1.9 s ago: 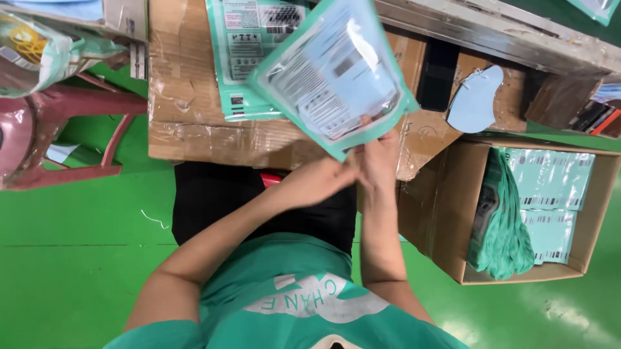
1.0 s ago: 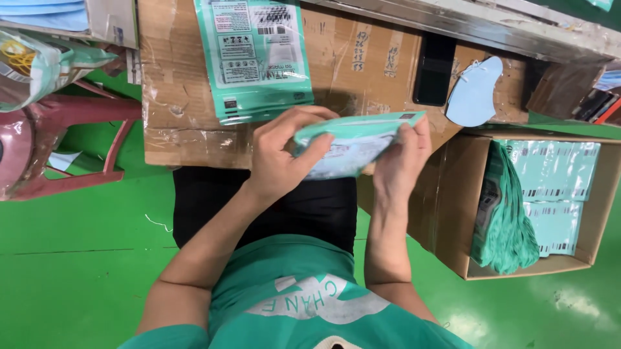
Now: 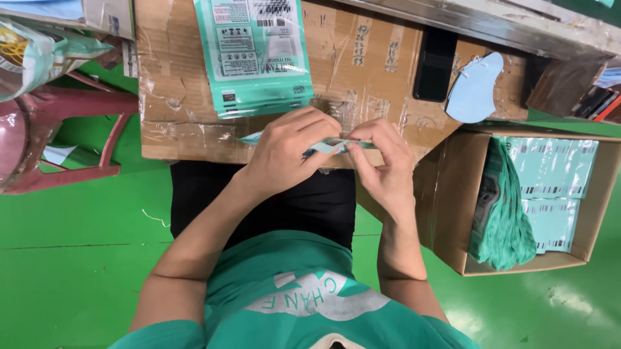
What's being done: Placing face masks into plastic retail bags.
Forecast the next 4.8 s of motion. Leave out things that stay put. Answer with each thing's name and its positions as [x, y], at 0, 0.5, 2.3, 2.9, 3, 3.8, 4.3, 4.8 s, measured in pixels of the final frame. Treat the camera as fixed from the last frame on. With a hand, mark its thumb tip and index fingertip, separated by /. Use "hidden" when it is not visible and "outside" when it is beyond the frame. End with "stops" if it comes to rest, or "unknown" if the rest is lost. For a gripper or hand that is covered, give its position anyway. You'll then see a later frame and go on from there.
teal retail bag filled with masks: [325, 146] [342, 156] outside hidden hidden hidden hidden hidden
stack of blue face masks: hidden hidden outside [378, 95] [375, 107] [394, 96] [309, 100] [339, 106]
teal plastic retail bag: hidden hidden hidden hidden hidden [255, 45] [259, 41] [337, 34]
left hand: [335, 145]/[333, 135] [328, 127]/[328, 120] outside [359, 139]/[360, 62] [361, 133]/[355, 59] [286, 82]/[291, 77] [290, 82]/[288, 76] [314, 125]/[311, 118]
right hand: [347, 147]/[353, 141] [353, 148]/[362, 143] [389, 107]/[398, 89] [360, 127]/[401, 88] [367, 120]/[402, 89] [408, 106]/[412, 89] [324, 89]/[337, 66] [344, 102]/[350, 96]

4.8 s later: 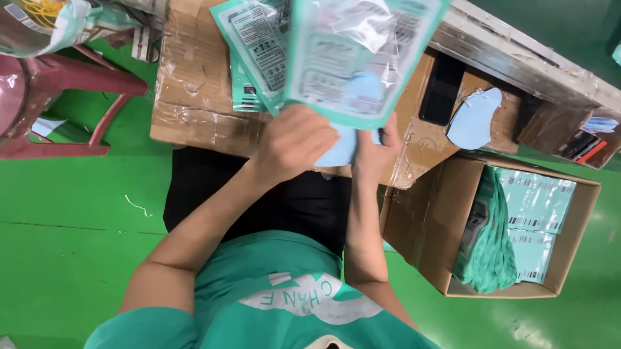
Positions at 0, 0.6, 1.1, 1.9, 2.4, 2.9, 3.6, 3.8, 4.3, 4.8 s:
stack of empty teal bags: [260, 56] [260, 56] [260, 56] [260, 56] [260, 56] [260, 56] [260, 56] [260, 56] [305, 54] [283, 50]
stack of blue face masks: [349, 121] [335, 94] [348, 108] [352, 154] [349, 153] [342, 156] [339, 166] [409, 138] hidden hidden
teal plastic retail bag: [361, 53] [299, 65] [383, 104] [429, 157] [407, 149] [397, 155] [422, 164] [518, 141] [551, 54] outside
left hand: [328, 136]/[328, 129] [316, 108]/[308, 95] [358, 165]/[367, 151] [341, 126]/[338, 121] [349, 149]/[352, 137] [354, 148]/[348, 138] [330, 129]/[329, 127] [310, 109]/[314, 83] [260, 76]/[235, 43] [250, 36]/outside
right hand: [355, 118]/[362, 113] [340, 133]/[334, 121] [369, 134]/[383, 121] [394, 142]/[397, 141] [361, 155]/[365, 145] [358, 151]/[363, 147] [360, 172]/[367, 149] [449, 151]/[451, 152] [382, 97]/[388, 77] [341, 107]/[349, 80]

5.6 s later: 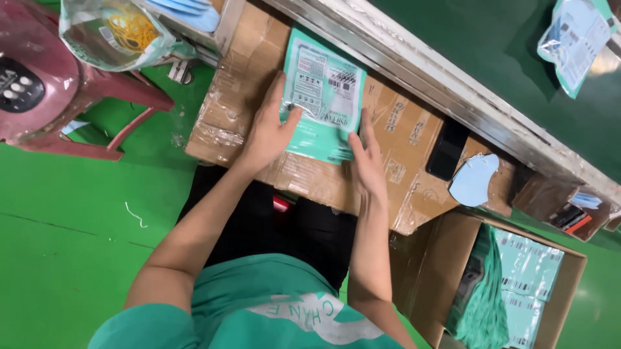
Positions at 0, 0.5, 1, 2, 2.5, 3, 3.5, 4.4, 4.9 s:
stack of empty teal bags: [323, 95] [325, 91] [319, 106] [305, 100] stops
stack of blue face masks: hidden hidden hidden hidden [463, 204] [410, 184] [411, 177] [346, 159] [368, 173]
teal plastic retail bag: hidden hidden hidden hidden hidden hidden hidden [334, 98] [405, 110]
right hand: [346, 131]/[363, 108] [354, 125]/[368, 105] [355, 138]/[363, 118] [360, 132]/[361, 115] [432, 184]/[462, 174] [395, 189]/[445, 171] [407, 193]/[427, 180] [365, 154]/[368, 143] [389, 162]/[395, 157]

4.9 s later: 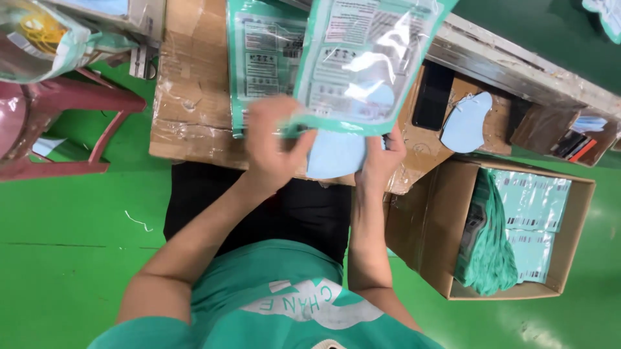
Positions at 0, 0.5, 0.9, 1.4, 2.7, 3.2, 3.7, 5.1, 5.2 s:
stack of blue face masks: [344, 138] [340, 112] [350, 90] [368, 146] [340, 179] [339, 188] [351, 192] hidden hidden
teal plastic retail bag: [367, 60] [330, 67] [348, 81] [401, 148] [394, 183] [395, 192] [395, 198] hidden hidden
left hand: [323, 134]/[313, 120] [326, 125]/[318, 110] [352, 178]/[355, 174] [339, 144]/[349, 133] [333, 163]/[336, 161] [337, 169]/[339, 165] [346, 156]/[355, 142] [346, 186]/[347, 182] [351, 185]/[350, 182]
right hand: [364, 121]/[370, 114] [357, 136]/[355, 128] [366, 137]/[361, 132] [385, 155]/[406, 139] [351, 183]/[359, 177] [349, 185]/[357, 175] [381, 187]/[380, 174] [362, 139]/[359, 135] [363, 140]/[360, 135]

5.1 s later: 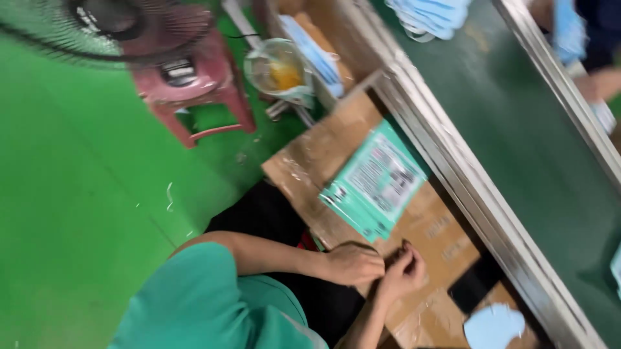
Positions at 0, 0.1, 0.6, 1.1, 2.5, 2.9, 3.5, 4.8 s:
stack of blue face masks: [429, 15] [429, 15] [429, 15] [429, 15] hidden hidden [434, 276] [421, 260]
right hand: [409, 251]/[408, 247] [410, 253]/[409, 248] [415, 254]/[413, 250] [417, 249]/[414, 245] [432, 241]/[430, 236] [444, 258]/[470, 258] [439, 265]/[465, 260] [423, 253]/[471, 261]

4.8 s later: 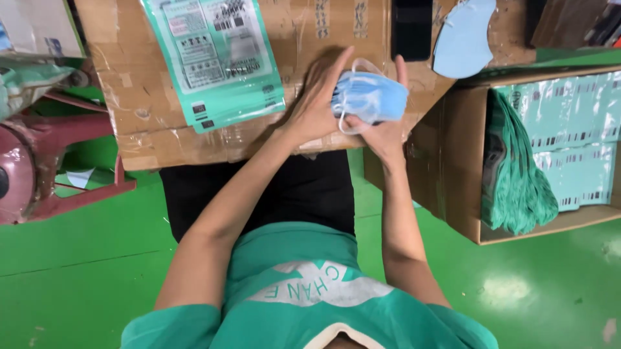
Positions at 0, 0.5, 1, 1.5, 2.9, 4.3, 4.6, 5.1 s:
stack of blue face masks: [369, 97] [378, 81] [281, 97] [314, 102] [299, 129] [230, 151] [174, 121] [574, 7]
teal plastic retail bag: hidden [215, 61] [209, 47] [268, 43] [312, 126] [270, 157] [192, 116] [607, 25]
left hand: [355, 118]/[345, 52] [274, 104]/[279, 91] [246, 89]/[247, 78] [288, 128]/[283, 121] [278, 134]/[282, 119] [237, 132]/[239, 127] [182, 112]/[187, 107] [189, 87]/[199, 78]
right hand: [347, 116]/[398, 63] [390, 90]/[395, 73] [288, 89]/[293, 65] [311, 96]/[321, 81] [354, 130]/[375, 104] [311, 171]/[313, 162] [348, 159]/[350, 148] [560, 95]/[573, 72]

